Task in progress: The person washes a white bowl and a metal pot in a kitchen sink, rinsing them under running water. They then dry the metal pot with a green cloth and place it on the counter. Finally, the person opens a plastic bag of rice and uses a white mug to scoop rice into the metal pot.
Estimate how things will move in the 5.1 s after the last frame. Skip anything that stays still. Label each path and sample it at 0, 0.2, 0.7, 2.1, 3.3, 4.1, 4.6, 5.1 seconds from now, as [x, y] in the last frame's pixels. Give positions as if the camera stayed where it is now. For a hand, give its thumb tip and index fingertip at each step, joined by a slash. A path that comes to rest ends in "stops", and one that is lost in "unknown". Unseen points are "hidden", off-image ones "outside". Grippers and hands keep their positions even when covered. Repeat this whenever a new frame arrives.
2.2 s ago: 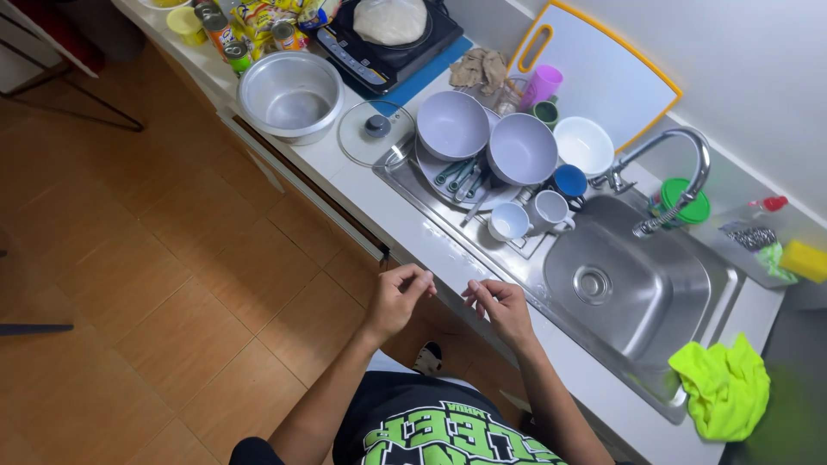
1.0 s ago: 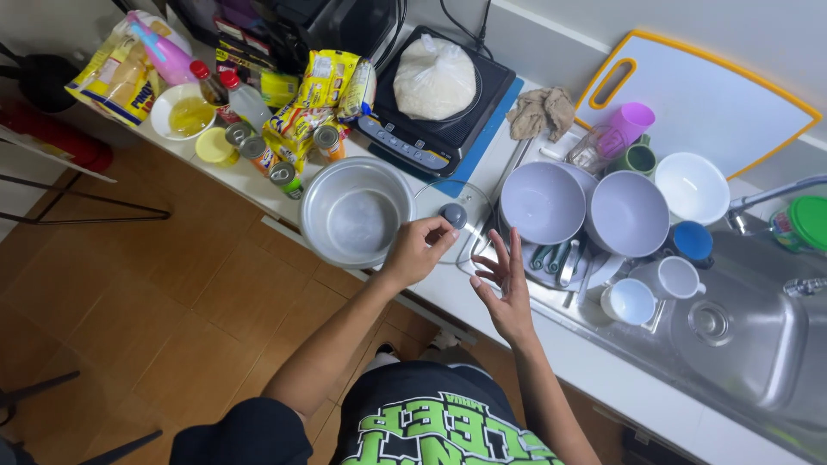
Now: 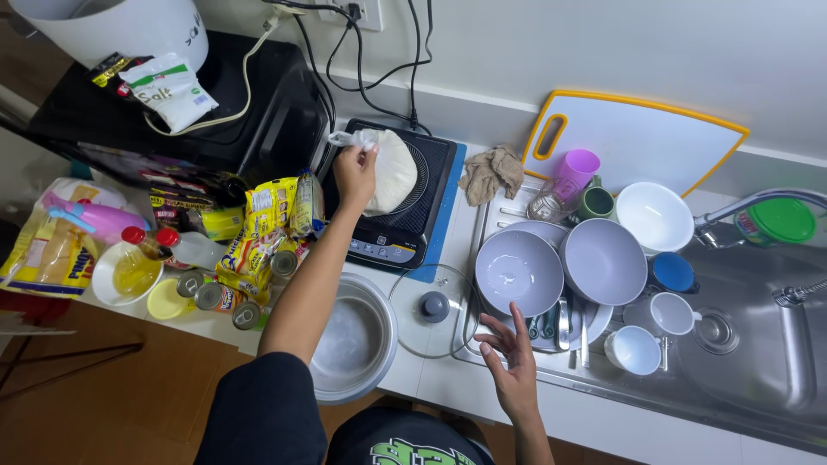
clear plastic bag of rice: [388, 171] [392, 167] [491, 342] [522, 409] [527, 396] [522, 397] stops
left hand: [379, 146]/[371, 154] [377, 142]/[375, 152] [499, 326]/[498, 320] [544, 398]/[538, 387] [536, 394]/[534, 382] [530, 386]/[524, 378] stops
right hand: [483, 346]/[515, 302] [484, 347]/[516, 303] [551, 418]/[582, 388] [533, 409]/[539, 392] [541, 400]/[548, 387] [536, 391]/[534, 382] [533, 396]/[537, 386] [531, 391]/[530, 382]

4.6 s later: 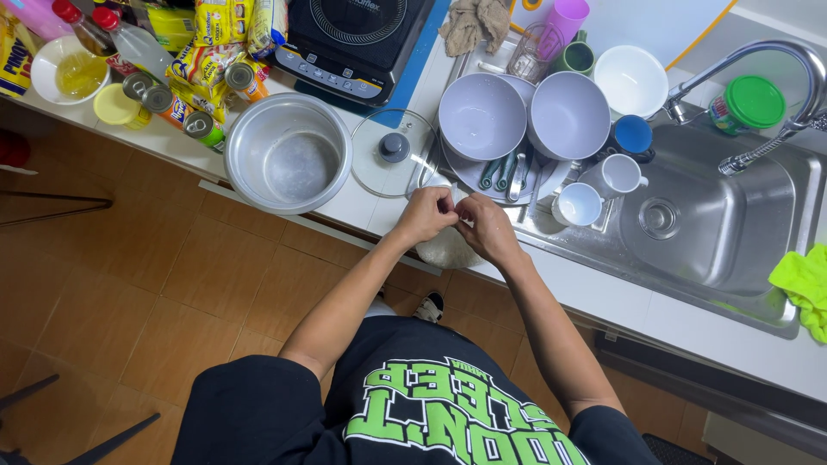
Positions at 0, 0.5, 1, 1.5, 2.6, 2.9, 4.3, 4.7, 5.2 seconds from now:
left hand: [453, 215]/[448, 214] [456, 216]/[447, 214] [462, 217]/[452, 205] [459, 221]/[454, 202] [464, 223]/[465, 200] [464, 219]/[461, 195] [462, 212]/[470, 193] [467, 223]/[470, 214] [450, 189]/[450, 190]
right hand: [455, 223]/[461, 215] [456, 223]/[458, 216] [460, 225]/[464, 220] [457, 230]/[462, 223] [457, 228]/[463, 222] [452, 230]/[465, 223] [467, 229]/[468, 225] [496, 200]/[493, 200] [485, 215]/[485, 206]

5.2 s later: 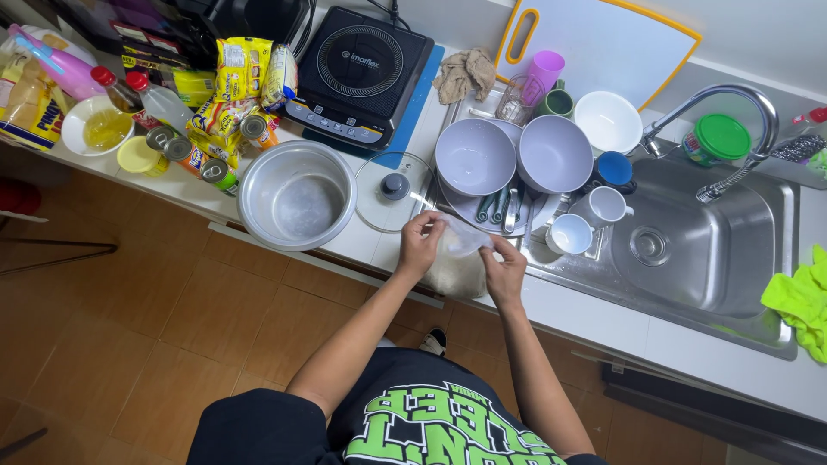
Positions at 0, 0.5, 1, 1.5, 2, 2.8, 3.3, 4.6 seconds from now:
clear plastic bag of rice: [459, 265] [464, 262] [473, 268] [463, 261] [463, 264] [460, 267] [443, 266] [431, 245]
left hand: [447, 222]/[447, 223] [453, 209]/[455, 211] [480, 249]/[456, 216] [412, 217]/[419, 220] [450, 259]/[437, 250] [456, 241]/[448, 237] [428, 208]/[422, 208] [410, 195]/[408, 194]
right hand: [482, 245]/[481, 237] [504, 227]/[499, 221] [503, 222]/[497, 222] [519, 240]/[520, 240] [541, 225]/[539, 228] [508, 233]/[506, 242] [498, 228]/[497, 247] [493, 225]/[495, 221]

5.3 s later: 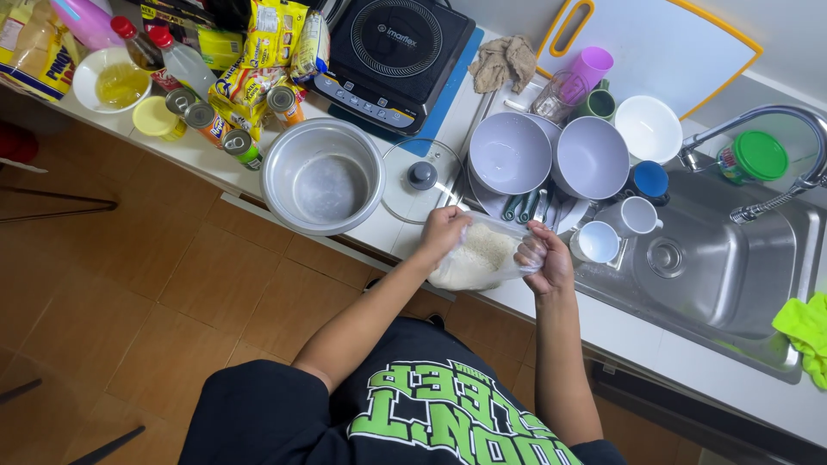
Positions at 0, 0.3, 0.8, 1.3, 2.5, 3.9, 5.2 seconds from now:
clear plastic bag of rice: [477, 256] [473, 254] [471, 252] [474, 255] [468, 250] [401, 35] [402, 49]
left hand: [471, 220]/[465, 224] [463, 197]/[457, 204] [467, 194]/[462, 202] [464, 188]/[464, 196] [450, 189]/[450, 196] outside [387, 47]/outside
right hand: [537, 230]/[534, 226] [510, 239]/[522, 224] [496, 240]/[519, 219] [520, 245]/[537, 225] [505, 256]/[500, 249] outside [434, 18]/[441, 20]

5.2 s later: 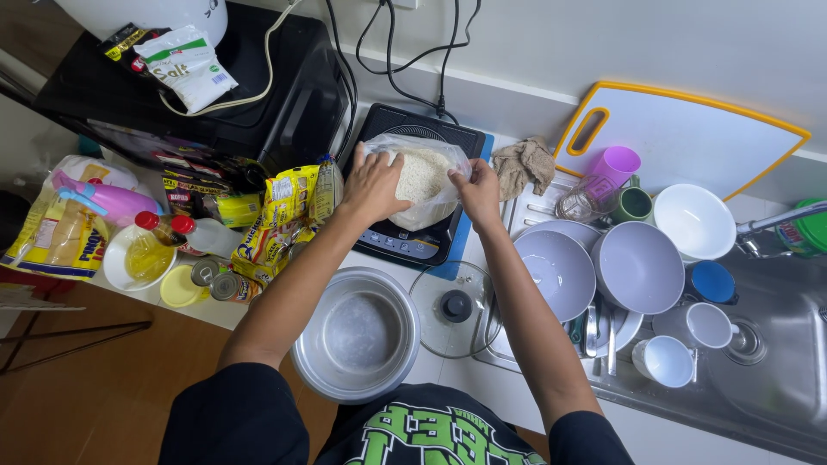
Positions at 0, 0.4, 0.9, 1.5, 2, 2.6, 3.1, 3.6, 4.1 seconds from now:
left hand: [408, 210]/[400, 154] [416, 189]/[403, 154] [418, 215]/[406, 178] [430, 274]/[425, 252] [507, 392]/[499, 377] outside/[581, 450] outside outside outside
right hand: [450, 171]/[457, 169] [451, 176]/[474, 155] [457, 182]/[488, 156] [501, 233]/[504, 226] [554, 354]/[553, 351] [635, 447]/[633, 434] outside outside outside

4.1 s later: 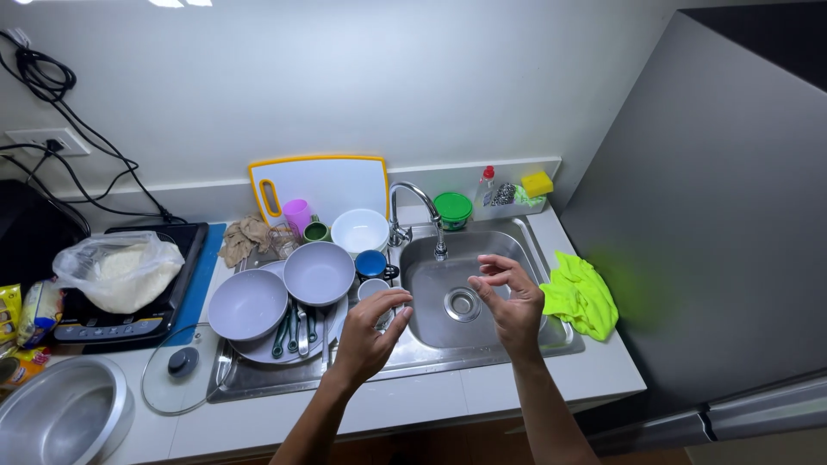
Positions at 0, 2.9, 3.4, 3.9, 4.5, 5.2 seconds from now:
white mug with printed picture: hidden hidden hidden hidden [543, 168] [420, 275]
left hand: [408, 312]/[408, 300] outside/[71, 434] unknown

